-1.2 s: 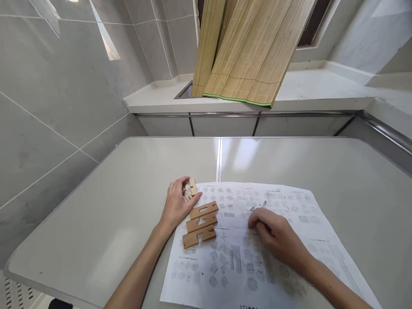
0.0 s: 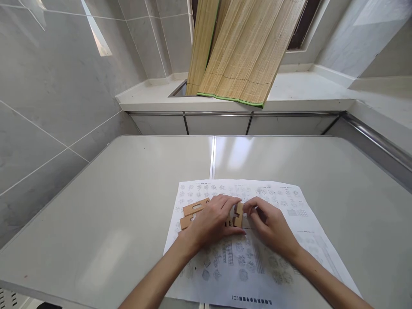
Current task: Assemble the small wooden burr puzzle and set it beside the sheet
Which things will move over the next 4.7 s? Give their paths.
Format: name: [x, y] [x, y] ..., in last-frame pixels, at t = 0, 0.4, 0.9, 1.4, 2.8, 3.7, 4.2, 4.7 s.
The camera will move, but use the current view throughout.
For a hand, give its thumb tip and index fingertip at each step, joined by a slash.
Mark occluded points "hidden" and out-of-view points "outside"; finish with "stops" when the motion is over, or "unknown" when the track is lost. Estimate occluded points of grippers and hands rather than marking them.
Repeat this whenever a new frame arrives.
light notched wooden block: hidden [217, 212] [223, 212] [214, 202] [215, 197] [217, 196] [229, 204] [231, 212]
light notched wooden block marked 3: [232, 217] [224, 210] [224, 210] [224, 210] [224, 210] [236, 206] [235, 209] [234, 209]
light notched wooden block marked 2: [239, 215] [236, 214] [242, 208] [244, 209] [246, 207] [241, 226] stops
left hand: [247, 238]/[243, 204] [231, 238]/[225, 201] [233, 236]/[229, 199] [218, 211]/[221, 188] [213, 190]/[215, 205] [221, 199]/[225, 200] [233, 214]/[235, 202] [238, 223]/[235, 199]
right hand: [252, 210]/[245, 213] [237, 228]/[233, 201] [242, 222]/[242, 194] [242, 225]/[243, 195] [243, 216]/[238, 203] [241, 220]/[239, 212] [250, 219]/[244, 206] [246, 219]/[241, 209]

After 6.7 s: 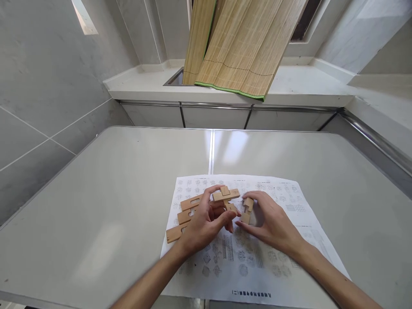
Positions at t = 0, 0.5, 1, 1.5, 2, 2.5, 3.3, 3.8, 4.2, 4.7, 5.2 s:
light notched wooden block: [228, 200] [229, 201] [224, 197] [227, 203] [231, 207] [236, 213] [239, 213] [241, 217] [259, 183] [300, 183] [303, 189]
light notched wooden block marked 3: [226, 195] [227, 196] [221, 194] [225, 198] [229, 201] [234, 209] [236, 208] [236, 217] [255, 184] [299, 188] [302, 191]
light notched wooden block marked 2: [247, 211] [258, 215] [248, 211] [246, 206] [245, 210] [242, 214] [242, 213] [244, 223] [259, 187] [303, 188] [307, 192]
flat wooden slat with closed slot: [192, 203] [192, 203] [192, 203] [192, 203] [192, 203] [192, 203] [192, 203] [192, 203] [192, 203] [189, 211] [182, 213]
left hand: [237, 210]/[227, 189] [238, 212]/[227, 190] [234, 210]/[222, 187] [238, 216]/[225, 189] [241, 221]/[229, 192] [244, 233]/[238, 200] [248, 231]/[241, 198] [244, 235]/[248, 206] [229, 212]/[227, 195] [191, 201]/[185, 202] [194, 204]/[187, 212]
right hand: [240, 220]/[243, 201] [247, 224]/[255, 218] [247, 211]/[243, 204] [250, 209]/[244, 199] [246, 216]/[248, 210] [247, 218]/[244, 212] [250, 213]/[243, 210] [250, 214]/[251, 228] [267, 188]/[267, 196] [307, 188]/[313, 194] [255, 221]/[251, 217]

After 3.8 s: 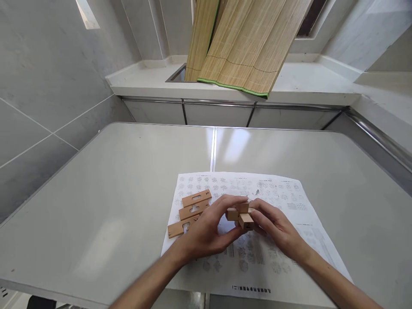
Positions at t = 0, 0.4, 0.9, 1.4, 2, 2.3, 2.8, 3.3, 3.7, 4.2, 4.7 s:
light notched wooden block: [242, 213] [260, 180] [301, 181] [305, 186] stops
light notched wooden block marked 3: [237, 214] [257, 182] [300, 186] [305, 189] stops
light notched wooden block marked 2: [245, 219] [261, 184] [305, 186] [309, 189] stops
flat wooden slat with closed slot: [196, 197] [196, 197] [191, 206] [185, 207] [182, 198] [181, 194] [191, 194] [190, 197] [199, 203] [197, 209] [186, 218]
flat wooden slat with notch: [181, 227] [181, 227] [181, 227] [181, 227] [181, 227] [186, 238] [213, 202] [211, 202] [209, 202] [207, 205] [200, 209]
left hand: [245, 231]/[250, 202] [230, 209]/[228, 191] [192, 198]/[186, 198] [195, 200]/[188, 208] [185, 190]/[189, 202] [186, 191]/[192, 194] [198, 205]/[201, 195] [199, 209]/[203, 193] [207, 215]/[204, 212] [206, 215]/[200, 217] [203, 221]/[195, 213]
right hand: [251, 211]/[252, 224] [268, 185]/[268, 193] [309, 186]/[314, 192] [256, 217]/[252, 214] [196, 239]/[193, 237] [200, 238]/[206, 246] [225, 206]/[224, 220] [221, 208]/[221, 223] [215, 209]/[217, 223] [213, 215]/[210, 220] [213, 216]/[211, 224]

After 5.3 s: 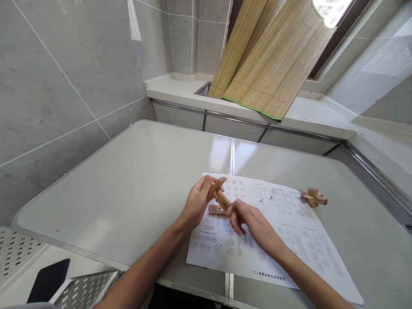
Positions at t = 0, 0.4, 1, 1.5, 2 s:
flat wooden slat with closed slot: [217, 185] [215, 188] [224, 197] [226, 203] [226, 205]
flat wooden slat with notch: [219, 210] [222, 213] [247, 193] [241, 200] [233, 204]
flat wooden slat with notch: [221, 198] [218, 203] [223, 212] [223, 218] [225, 218]
left hand: [212, 176]/[219, 188] [212, 175]/[217, 190] [224, 182]/[223, 198] [227, 185]/[226, 205] [229, 188]/[222, 204]
right hand: [233, 202]/[228, 219] [228, 217]/[227, 213] [254, 201]/[249, 192] [241, 204]/[239, 204] [239, 212]/[232, 209]

